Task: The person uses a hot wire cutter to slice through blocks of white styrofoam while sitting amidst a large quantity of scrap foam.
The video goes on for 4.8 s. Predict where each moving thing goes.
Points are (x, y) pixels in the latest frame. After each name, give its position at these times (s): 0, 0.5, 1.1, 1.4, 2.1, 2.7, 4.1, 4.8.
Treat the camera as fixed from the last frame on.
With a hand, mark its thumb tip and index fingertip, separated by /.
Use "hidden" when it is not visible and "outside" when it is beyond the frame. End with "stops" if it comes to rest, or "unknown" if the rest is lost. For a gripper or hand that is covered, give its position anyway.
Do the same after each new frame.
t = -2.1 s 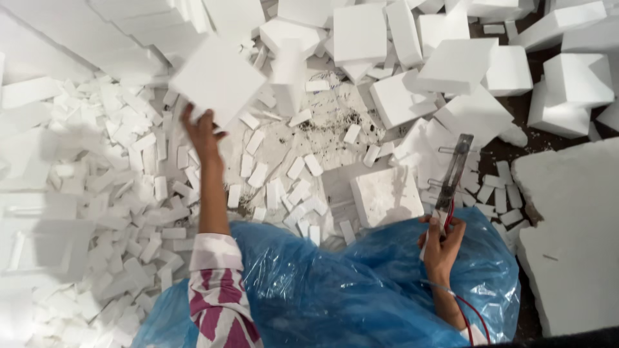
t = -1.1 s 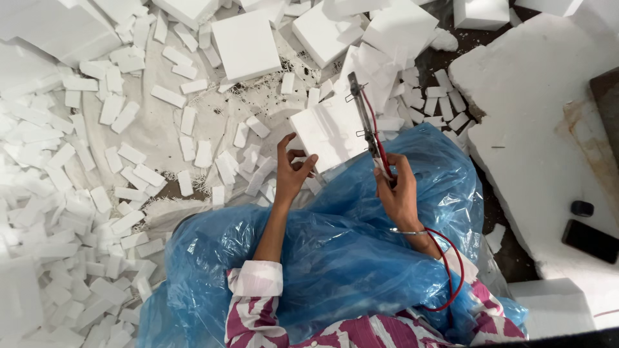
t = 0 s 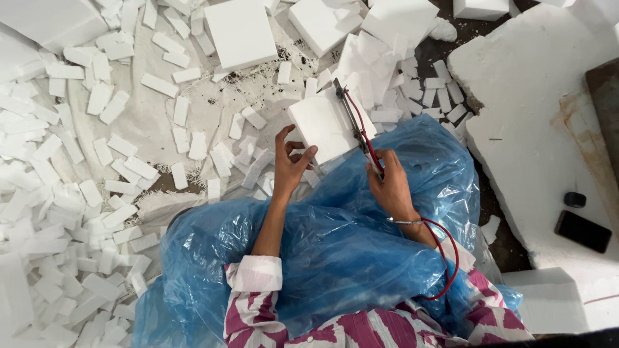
hot wire cutter with red cable: (357, 126) (345, 131) (336, 135) (332, 135) (408, 83) (408, 81) (352, 121) (337, 131)
square white styrofoam block: (328, 125) (336, 122) (345, 122) (346, 121) (341, 122) (343, 135) (322, 125) (319, 123)
left hand: (314, 147)/(291, 125) (317, 147)/(295, 126) (321, 146)/(298, 125) (320, 147)/(297, 126) (308, 146)/(293, 128) (306, 149)/(283, 123) (303, 141)/(276, 119) (306, 143)/(278, 121)
right hand: (367, 165)/(374, 156) (357, 169)/(364, 159) (349, 176)/(356, 166) (350, 177)/(355, 168) (403, 131)/(412, 124) (401, 131)/(410, 125) (368, 159)/(375, 150) (353, 171)/(361, 160)

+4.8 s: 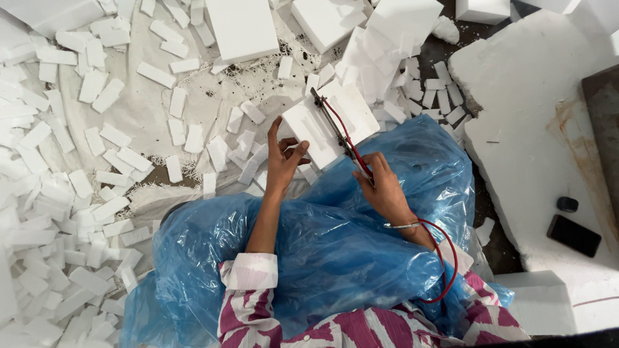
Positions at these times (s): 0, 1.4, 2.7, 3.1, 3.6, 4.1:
hot wire cutter with red cable: (339, 131) (361, 122) (399, 105) (395, 105) (380, 104) (378, 134)
square white styrofoam block: (327, 125) (330, 145) outside outside (15, 159) hidden
left hand: (307, 142)/(279, 118) (288, 150)/(263, 124) (304, 178)/(294, 161) (144, 126)/(96, 98) (98, 155)/(39, 170) outside
right hand: (353, 172)/(362, 162) (366, 169)/(369, 157) (390, 152)/(398, 151) (384, 151)/(392, 150) (372, 149)/(381, 149) (358, 141)/(369, 144)

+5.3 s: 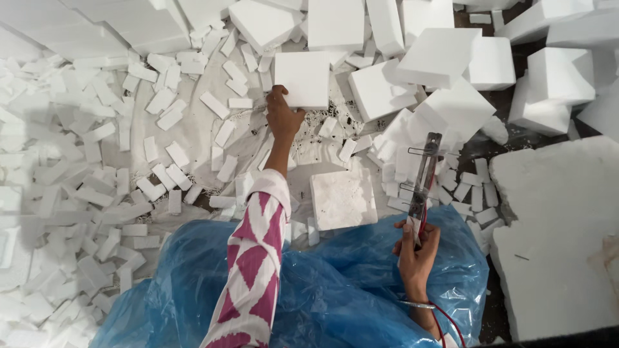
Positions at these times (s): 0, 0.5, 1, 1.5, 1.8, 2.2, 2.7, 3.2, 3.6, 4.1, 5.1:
hot wire cutter with red cable: (423, 186) (418, 185) (415, 189) (411, 189) (410, 186) (401, 186) (369, 192) (361, 194) (353, 196) (346, 195) (326, 196)
square white styrofoam block: (302, 79) (316, 111) (315, 118) (319, 115) (326, 157) (329, 181) (331, 184) (329, 185) (329, 184) (330, 184) (335, 181)
left hand: (302, 110)/(284, 91) (291, 143)/(282, 129) (304, 128)/(279, 119) (304, 124)/(294, 132) (303, 169)/(299, 175) (304, 194)/(296, 194) (307, 195)/(297, 193) (309, 197)/(297, 193) (307, 196)/(298, 193) (307, 198)/(297, 187) (313, 198)/(300, 180)
right hand: (407, 225)/(414, 226) (404, 228)/(411, 228) (403, 228)/(409, 231) (400, 228)/(406, 229) (398, 227)/(404, 228) (389, 229)/(396, 227) (365, 238)/(373, 231) (359, 240)/(368, 233) (353, 237)/(362, 230) (344, 236)/(353, 231) (330, 241)/(337, 230)

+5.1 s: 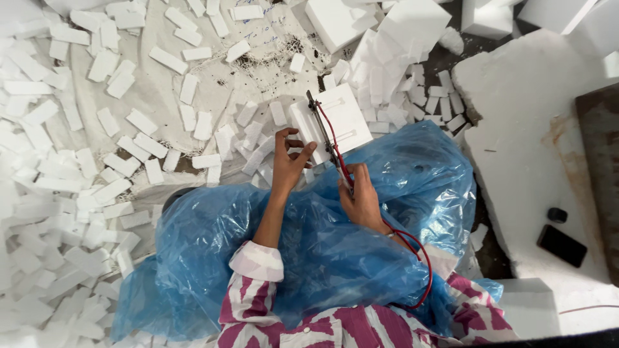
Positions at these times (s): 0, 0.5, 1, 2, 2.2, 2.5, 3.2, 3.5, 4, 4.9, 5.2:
hot wire cutter with red cable: (326, 137) (327, 135) (395, 95) (409, 100) (401, 98) (400, 98) (394, 100) (384, 105) (357, 117) (353, 125) (343, 127)
square white styrofoam block: (331, 123) (334, 122) (326, 122) (324, 124) (326, 122) (325, 127) (319, 123) (315, 117) (324, 125) stops
left hand: (313, 144)/(295, 130) (314, 142)/(297, 130) (307, 146)/(290, 125) (273, 142)/(249, 129) (306, 150)/(277, 131) (288, 137)/(277, 120) (298, 135)/(275, 124) (297, 132)/(269, 118) (304, 135)/(280, 115) stops
right hand: (340, 180)/(345, 169) (343, 179)/(348, 170) (389, 150)/(396, 143) (401, 147)/(405, 147) (394, 145)/(402, 146) (391, 144)/(401, 145) (390, 147)/(398, 147) (385, 152)/(392, 153) (370, 164)/(375, 156) (363, 167)/(370, 157) (357, 170)/(362, 159)

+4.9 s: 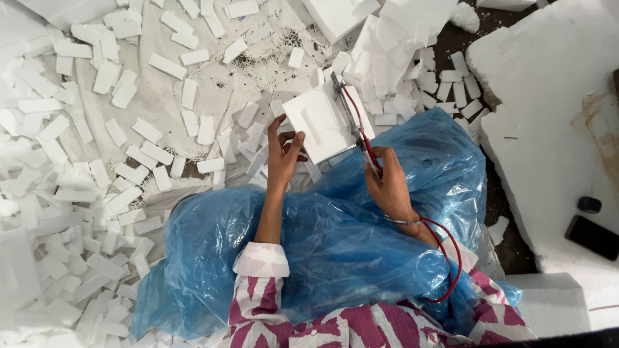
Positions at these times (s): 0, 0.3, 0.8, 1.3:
hot wire cutter with red cable: (353, 121) (343, 123) (332, 130) (324, 136)
right hand: (365, 164)/(373, 153) (359, 167)/(364, 156) (349, 175)/(355, 165) (345, 178)/(351, 168)

